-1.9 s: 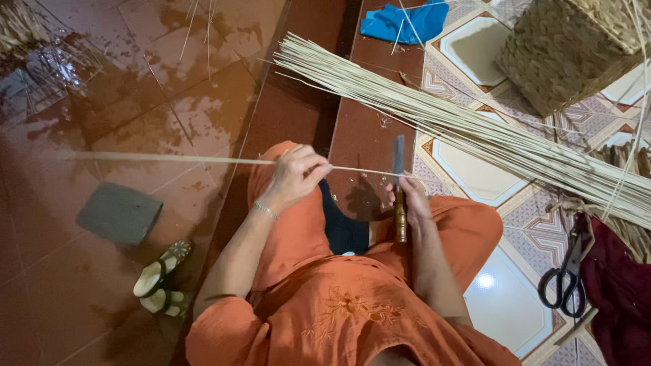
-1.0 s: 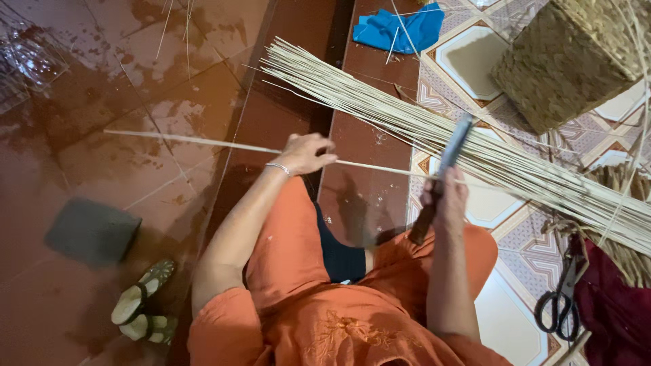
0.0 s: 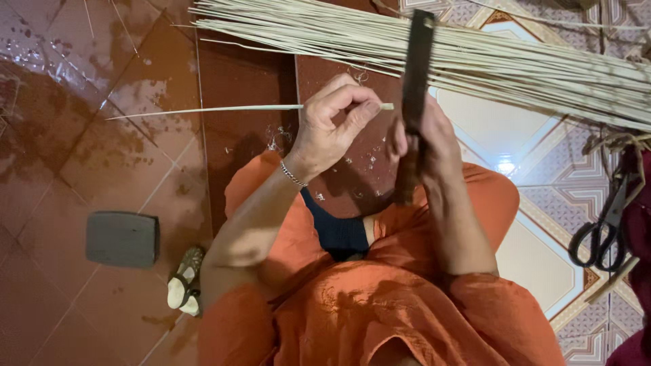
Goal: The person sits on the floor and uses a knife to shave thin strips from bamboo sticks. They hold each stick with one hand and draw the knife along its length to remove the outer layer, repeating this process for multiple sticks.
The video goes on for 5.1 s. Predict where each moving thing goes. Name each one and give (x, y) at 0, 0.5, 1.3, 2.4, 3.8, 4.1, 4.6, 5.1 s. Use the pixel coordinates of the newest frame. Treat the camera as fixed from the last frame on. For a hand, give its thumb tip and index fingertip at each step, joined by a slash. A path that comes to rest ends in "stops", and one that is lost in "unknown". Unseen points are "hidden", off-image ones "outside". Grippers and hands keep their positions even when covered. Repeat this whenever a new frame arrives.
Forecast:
knife with wooden handle: (413, 110) (408, 141) (408, 144) (415, 143) (420, 133) (406, 135) (430, 124) (403, 141)
long pale bamboo stick: (254, 107) (254, 116) (254, 119) (260, 121) (280, 140) (280, 137) (296, 144) (290, 144)
left hand: (376, 107)/(373, 104) (376, 122)/(375, 116) (380, 126)/(377, 121) (372, 131)/(372, 132) (373, 132)/(372, 134) (375, 133)/(371, 133) (361, 133)/(365, 139) (367, 135)/(368, 140)
right hand: (430, 115)/(401, 93) (428, 140)/(385, 114) (428, 148)/(392, 148) (436, 153)/(395, 109) (441, 140)/(381, 120) (425, 141)/(380, 125) (450, 127)/(402, 107) (422, 131)/(380, 125)

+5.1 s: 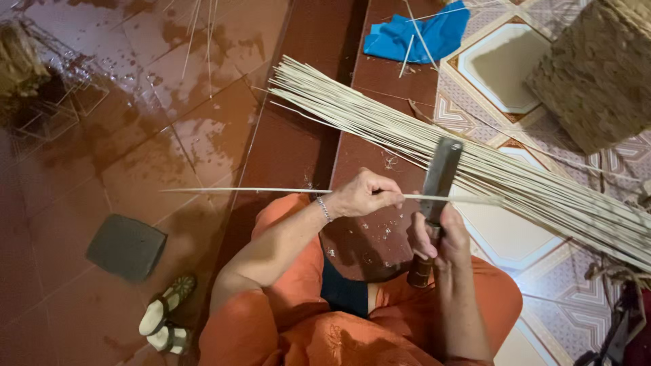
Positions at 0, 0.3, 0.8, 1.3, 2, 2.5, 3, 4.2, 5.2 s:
knife with wooden handle: (433, 210) (414, 214) (454, 208) (438, 209) (417, 211) (422, 179) (420, 179) (552, 191) (457, 187)
long pale bamboo stick: (334, 192) (329, 196) (342, 194) (349, 194) (349, 197) (384, 174) (389, 170) (376, 147) (415, 167)
left hand: (400, 200)/(400, 204) (404, 205)/(403, 207) (394, 199)/(395, 200) (397, 203)/(397, 203) (398, 206)/(395, 204) (398, 163)/(393, 150) (447, 158)/(446, 152) (396, 147)/(397, 142) (418, 171)/(422, 167)
right hand: (451, 206)/(415, 193) (430, 209)/(402, 207) (478, 205)/(422, 193) (458, 209)/(420, 197) (434, 211)/(401, 200) (438, 172)/(418, 170) (432, 167)/(419, 176) (584, 196)/(549, 160) (476, 175)/(450, 170)

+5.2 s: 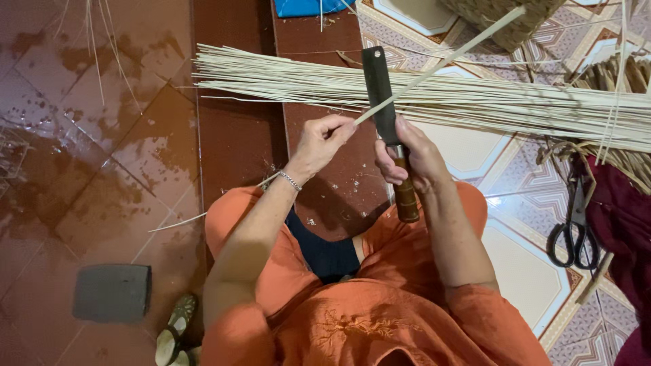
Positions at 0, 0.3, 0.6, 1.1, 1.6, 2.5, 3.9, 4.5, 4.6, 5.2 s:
knife with wooden handle: (389, 134) (389, 147) (386, 155) (385, 150) (395, 131) (481, 113) (378, 153) (412, 122) (427, 121) (476, 111)
long pale bamboo stick: (346, 126) (341, 139) (333, 143) (339, 134) (333, 128) (323, 106) (391, 120) (373, 121) (362, 125) (321, 137)
left hand: (352, 129)/(356, 124) (388, 118)/(380, 90) (409, 105)/(405, 100) (415, 124)/(414, 117) (396, 108)/(394, 107) (133, 44)/(126, 18) (458, 69)/(447, 65) (371, 81)/(372, 84) (325, 70)/(332, 72) (128, 69)/(146, 58)
right hand: (401, 117)/(378, 119) (397, 128)/(378, 133) (390, 137)/(381, 157) (392, 135)/(381, 144) (406, 110)/(392, 122) (501, 97)/(474, 98) (381, 124)/(369, 132) (418, 99)/(408, 111) (441, 99)/(424, 109) (494, 94)/(472, 106)

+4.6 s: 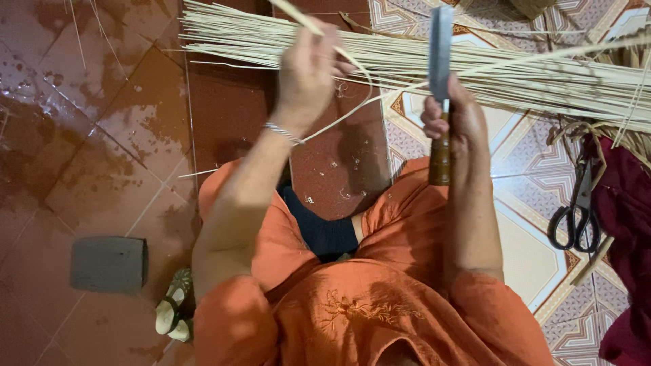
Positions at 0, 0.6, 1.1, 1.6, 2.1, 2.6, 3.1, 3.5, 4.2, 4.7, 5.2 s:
knife with wooden handle: (439, 97) (494, 86) (356, 134) (356, 137) (395, 101) (422, 104) (351, 128) (374, 111) (479, 99) (427, 102) (456, 104)
long pale bamboo stick: (368, 100) (325, 113) (363, 115) (388, 92) (349, 103) (342, 105) (343, 107) (338, 106) (448, 69) (431, 74) (358, 76)
left hand: (330, 35)/(337, 38) (102, 30)/(123, 17) (216, 4)/outside (392, 105)/(376, 79) (341, 50)/(343, 58) (279, 53)/(296, 53) (283, 76)/(300, 73) (212, 82)/(235, 81) unknown
right hand: (456, 72)/(437, 83) (516, 67)/(490, 81) (361, 111)/(354, 126) (359, 109)/(348, 118) (405, 81)/(390, 93) (435, 85)/(413, 94) (353, 110)/(347, 119) (382, 93)/(364, 99) (498, 75)/(465, 80) (438, 86)/(424, 91) (475, 84)/(448, 90)

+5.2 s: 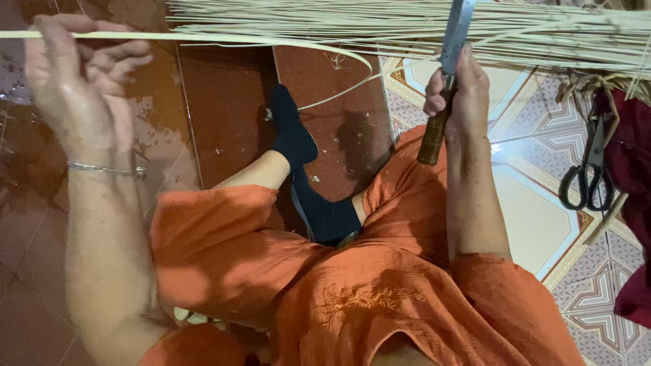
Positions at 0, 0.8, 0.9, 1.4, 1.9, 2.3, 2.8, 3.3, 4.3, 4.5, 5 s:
knife with wooden handle: (449, 73) (407, 88) (375, 101) (334, 109) (333, 104) (353, 102) (325, 120) (334, 122) (341, 148) (363, 159) (379, 137)
long pale bamboo stick: (336, 51) (289, 68) (294, 63) (310, 42) (307, 60) (265, 64) (281, 61) (365, 51) (369, 29) (325, 30) (428, 73)
left hand: (48, 36)/(90, 36) outside/(9, 61) outside/(8, 52) (296, 69)/(262, 17) (306, 49)/(303, 54) (255, 45)/(258, 53) (270, 40)/(275, 48) (361, 72)/(362, 44) (415, 5)/(412, 2) (327, 33)/(321, 35) (271, 90)/(279, 79)
right hand: (469, 48)/(439, 57) (423, 69)/(397, 80) (386, 84)/(371, 95) (336, 90)/(329, 96) (337, 83)/(323, 91) (361, 82)/(347, 88) (328, 100)/(320, 111) (328, 101)/(325, 115) (339, 137)/(327, 137) (360, 144)/(340, 149) (374, 134)/(376, 134)

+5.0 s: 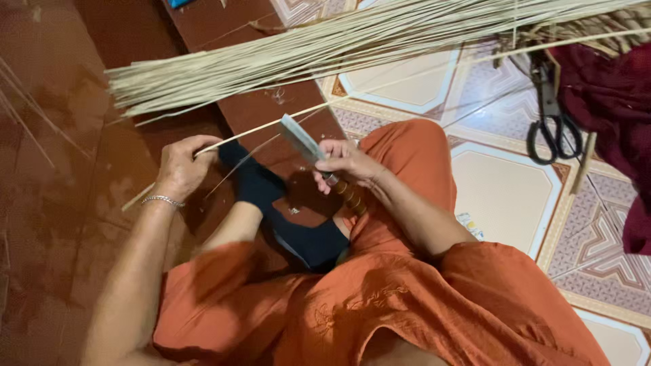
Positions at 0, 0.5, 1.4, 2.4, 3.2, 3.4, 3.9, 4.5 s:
knife with wooden handle: (323, 166) (299, 143) (213, 148) (218, 201) (221, 202) (218, 201) (234, 156) (228, 181)
long pale bamboo stick: (351, 97) (279, 133) (112, 113) (204, 138) (215, 155) (217, 161) (228, 138) (236, 120)
left hand: (215, 152)/(220, 141) (188, 180)/(190, 178) (131, 169)/(139, 160) (196, 204)/(199, 205) (206, 223)/(210, 217) (204, 218)/(208, 225) (192, 239)/(195, 243) (198, 209)/(200, 209)
right hand: (318, 165)/(321, 163) (293, 140)/(288, 119) (201, 151)/(182, 130) (209, 198)/(197, 188) (213, 204)/(208, 193) (216, 201)/(209, 189) (225, 154)/(225, 143) (220, 181)/(217, 170)

